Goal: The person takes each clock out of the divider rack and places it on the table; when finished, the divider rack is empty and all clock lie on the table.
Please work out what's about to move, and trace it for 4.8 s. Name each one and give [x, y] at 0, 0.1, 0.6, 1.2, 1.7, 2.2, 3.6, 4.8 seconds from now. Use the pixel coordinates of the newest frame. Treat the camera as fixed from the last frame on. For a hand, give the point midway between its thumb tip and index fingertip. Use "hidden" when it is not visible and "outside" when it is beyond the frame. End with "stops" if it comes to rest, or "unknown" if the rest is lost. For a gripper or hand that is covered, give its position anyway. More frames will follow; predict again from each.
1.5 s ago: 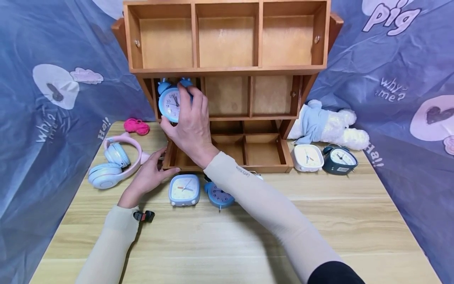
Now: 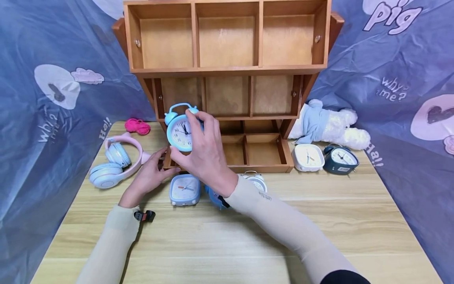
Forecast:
light blue twin-bell alarm clock: [183, 131] [186, 134] [193, 145] [207, 149] [222, 152] [239, 153] [284, 173] [284, 186]
right hand: [181, 128] [184, 131] [192, 142] [207, 146] [223, 150] [241, 152] [289, 171] [290, 185]

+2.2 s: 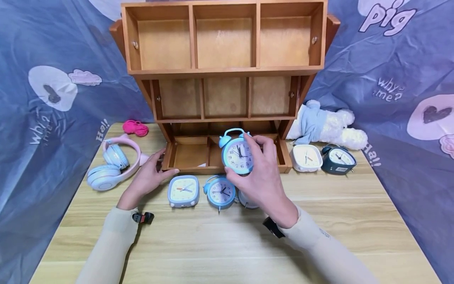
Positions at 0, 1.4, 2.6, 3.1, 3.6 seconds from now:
light blue twin-bell alarm clock: [238, 154] [282, 174] [282, 187] stops
right hand: [239, 152] [288, 171] [288, 185] [287, 188] [286, 188]

